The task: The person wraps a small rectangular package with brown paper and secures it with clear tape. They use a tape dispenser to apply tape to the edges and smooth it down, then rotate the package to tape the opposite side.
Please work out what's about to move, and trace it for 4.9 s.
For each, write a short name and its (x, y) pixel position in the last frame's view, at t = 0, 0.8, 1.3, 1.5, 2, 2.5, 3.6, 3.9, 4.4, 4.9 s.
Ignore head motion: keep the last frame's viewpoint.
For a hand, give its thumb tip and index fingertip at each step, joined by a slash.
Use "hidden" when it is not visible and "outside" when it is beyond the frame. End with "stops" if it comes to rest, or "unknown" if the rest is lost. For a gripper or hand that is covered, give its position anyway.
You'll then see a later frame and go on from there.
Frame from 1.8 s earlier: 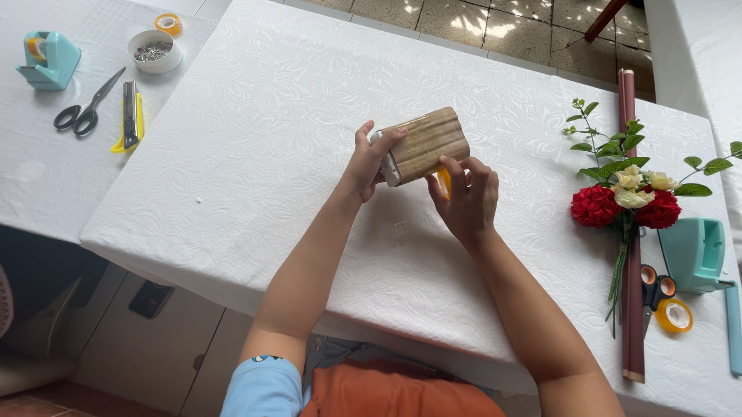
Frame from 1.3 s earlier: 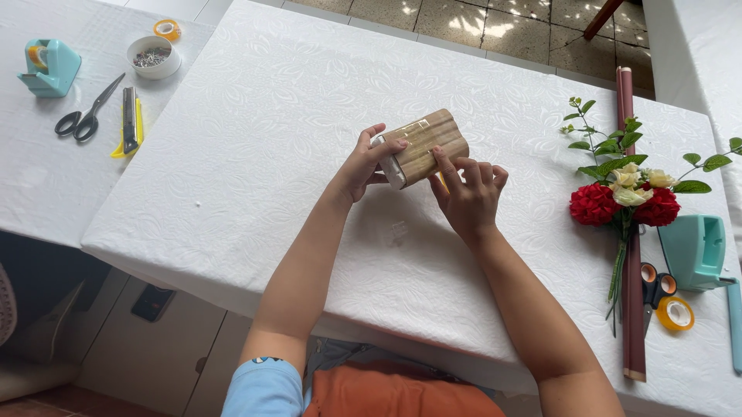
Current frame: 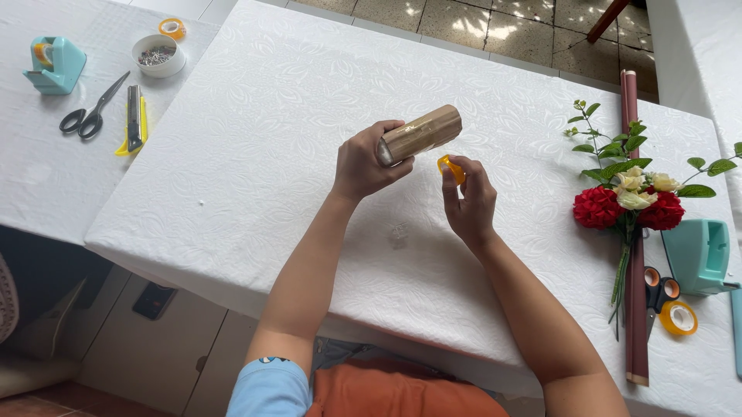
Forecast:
brown paper-wrapped package: (420, 134) (400, 125) (411, 129) (420, 133) (456, 168) (468, 173) (464, 172) (464, 172) (470, 170) (572, 208)
yellow tape roll: (451, 169) (441, 180) (439, 178) (446, 177) (483, 209) (485, 212) (485, 212) (485, 212) (490, 207) (576, 271)
teal tape dispenser: (698, 256) (698, 256) (698, 256) (698, 256) (698, 256) (698, 256) (533, 221) (553, 221) stops
left hand: (415, 162)/(401, 127) (397, 122)/(378, 121) (403, 123)/(392, 123) (414, 132)/(394, 125) (441, 169)/(411, 159) (448, 207)/(442, 155) (457, 207)/(455, 167) (460, 208)/(460, 162) (462, 206)/(490, 161) (542, 237)/(588, 230)
right hand: (449, 172)/(454, 160) (435, 176)/(435, 166) (435, 172)/(433, 161) (443, 171)/(443, 158) (481, 218)/(482, 193) (682, 280)/outside (531, 240)/(573, 220) (504, 232)/(535, 202) (491, 216)/(495, 200) (575, 271)/(577, 255)

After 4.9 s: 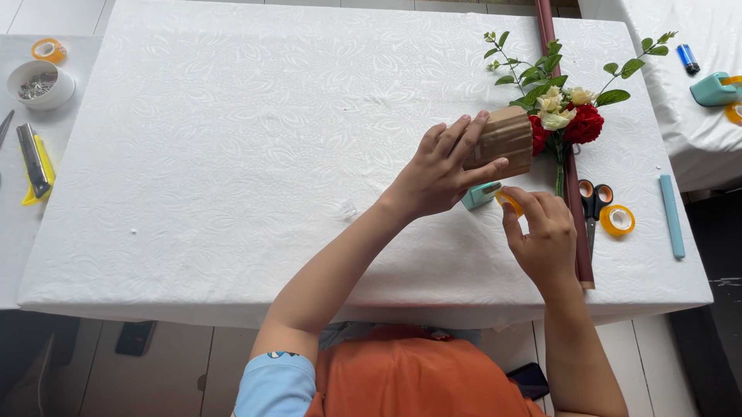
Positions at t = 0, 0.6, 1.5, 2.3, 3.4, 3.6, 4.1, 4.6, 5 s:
brown paper-wrapped package: (492, 145) (483, 145) (490, 146) (482, 147) (353, 114) stops
yellow tape roll: (510, 204) (507, 218) (499, 215) (519, 225) (463, 176) (442, 157) (401, 119) (394, 106) (417, 125)
small clear plastic tape spool: (348, 212) (348, 212) (348, 212) (348, 212) (348, 212) (348, 212) (348, 212) (401, 170) (448, 132)
left hand: (474, 180)/(509, 163) (482, 174)/(504, 171) (485, 181)/(499, 168) (476, 177)/(485, 175) (446, 164)/(462, 160) (430, 148)/(440, 139) (388, 117)/(388, 97) (382, 109)/(379, 89) (407, 122)/(409, 107)
right hand: (507, 204)/(504, 189) (498, 205)/(500, 199) (496, 200)/(500, 198) (501, 210)/(504, 210) (463, 189)/(456, 165) (441, 178)/(436, 143) (407, 166)/(437, 103) (348, 221)/(340, 206) (438, 146)/(445, 119)

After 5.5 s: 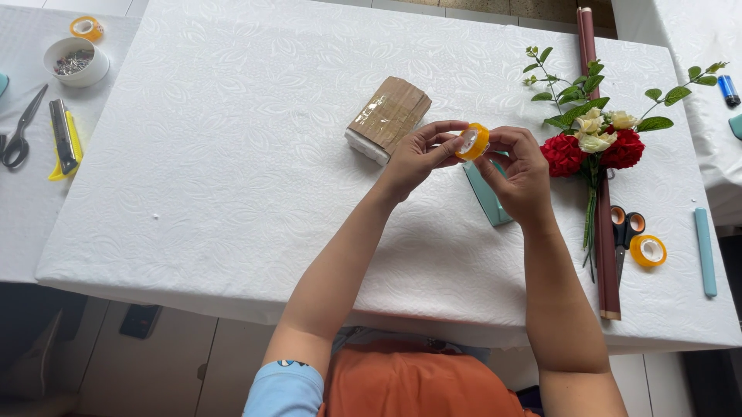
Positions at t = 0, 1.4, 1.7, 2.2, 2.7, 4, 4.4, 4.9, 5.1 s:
yellow tape roll: (472, 141) (512, 165) (506, 166) (506, 173) (505, 171) (505, 171) (505, 171) (521, 137) (525, 111)
teal tape dispenser: (488, 195) (488, 195) (488, 195) (488, 195) (488, 195) (488, 195) (488, 195) (504, 156) (510, 131)
left hand: (464, 139)/(467, 124) (477, 179)/(485, 156) (474, 181)/(484, 158) (478, 182)/(488, 157) (481, 195)/(503, 162) (489, 197)/(492, 154) (460, 181)/(469, 125) (412, 151)/(398, 99) (402, 152)/(398, 103)
right hand: (476, 158)/(487, 136) (510, 160)/(524, 157) (502, 162)/(514, 157) (497, 154)/(510, 151) (522, 168)/(528, 179) (527, 213)/(520, 225) (503, 189)/(536, 163) (496, 158)/(532, 107) (501, 129)/(539, 82)

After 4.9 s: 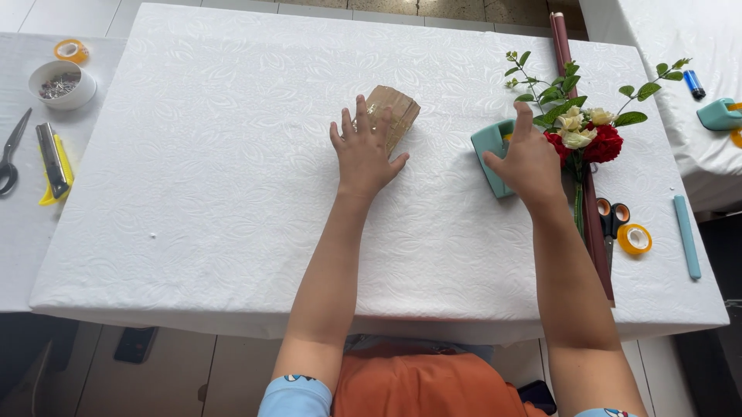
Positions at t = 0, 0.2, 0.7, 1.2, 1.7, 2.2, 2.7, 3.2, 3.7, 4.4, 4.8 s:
brown paper-wrapped package: (386, 120) (385, 121) (455, 114) (459, 119) (445, 150) (372, 120) (359, 120) (362, 123) (368, 127) (389, 139) (389, 142)
yellow tape roll: (509, 138) (511, 113) (514, 122) stops
teal tape dispenser: (495, 156) (499, 133) (506, 132) stops
left hand: (406, 157)/(389, 107) (396, 158)/(390, 111) (456, 158)/(455, 107) (461, 161)/(464, 111) (458, 159)/(437, 122) (375, 96)/(353, 94) (363, 96)/(340, 97) (371, 101)/(347, 100) (380, 105)/(354, 103) (402, 111)/(381, 109) (402, 117)/(384, 113)
right hand: (487, 159)/(518, 109) (490, 132)/(523, 85) (467, 122)/(468, 98) (484, 130)/(477, 105) (486, 145)/(481, 121) (533, 139)/(555, 136) (536, 146)/(549, 138) (538, 167)/(554, 163) (524, 161)/(522, 164) (519, 160)/(516, 164) (514, 166)/(511, 170)

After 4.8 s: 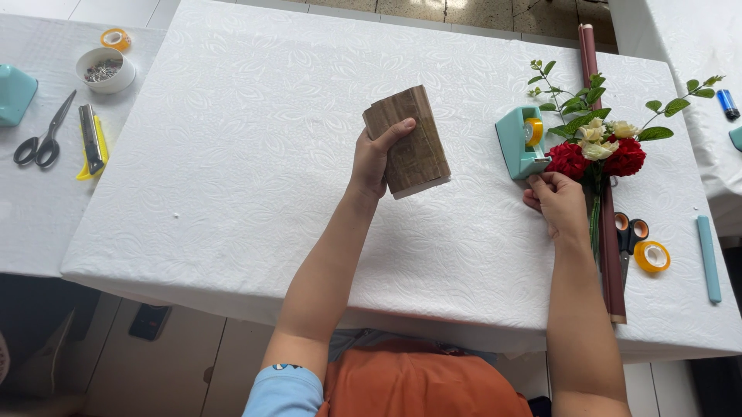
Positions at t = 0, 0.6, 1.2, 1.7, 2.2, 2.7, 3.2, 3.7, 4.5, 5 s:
brown paper-wrapped package: (407, 141) (425, 160) (433, 165) (432, 164) (429, 161) (431, 162) (438, 170) (438, 164) (425, 157) (418, 152)
left hand: (422, 117)/(404, 114) (437, 127)/(421, 122) (443, 134)/(426, 132) (453, 148)/(421, 131) (449, 147)/(421, 130) (451, 142)/(425, 131) (456, 144)/(439, 136) (451, 135)/(433, 134) (438, 128)/(416, 127) (428, 122)/(410, 124)
right hand: (531, 175)/(528, 179) (485, 175)/(482, 151) (465, 157)/(478, 126) (461, 157)/(476, 129) (457, 158)/(475, 132) (459, 157)/(476, 149) (469, 165)/(449, 145) (495, 148)/(481, 139) (546, 148)/(539, 152) (546, 162)/(544, 167)

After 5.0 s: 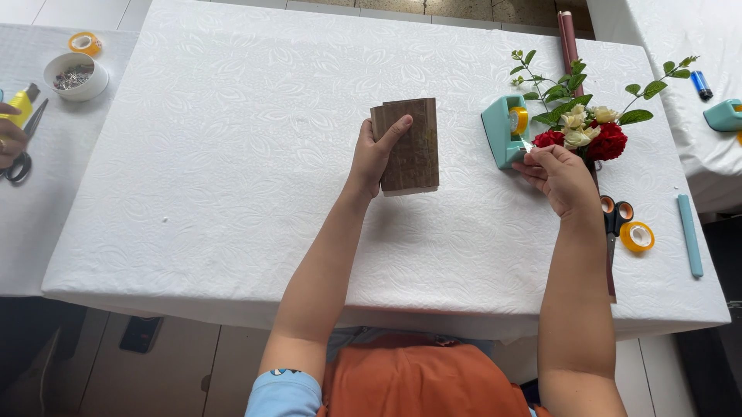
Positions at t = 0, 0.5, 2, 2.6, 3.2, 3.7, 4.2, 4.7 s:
brown paper-wrapped package: (406, 146) (405, 147) (434, 177) (441, 183) (442, 184) (443, 183) (445, 184) (449, 191)
left hand: (415, 116)/(396, 118) (413, 116)/(394, 119) (445, 147)/(426, 136) (455, 154)/(434, 147) (460, 157)/(435, 147) (463, 159)/(435, 148) (465, 160)/(437, 148) (466, 159)/(447, 148)
right hand: (532, 150)/(530, 154) (537, 152)/(531, 171) (524, 158)/(512, 170) (474, 165)/(467, 177) (471, 167)/(465, 177) (469, 168)/(468, 179) (470, 170)/(478, 196) (484, 172)/(466, 181)

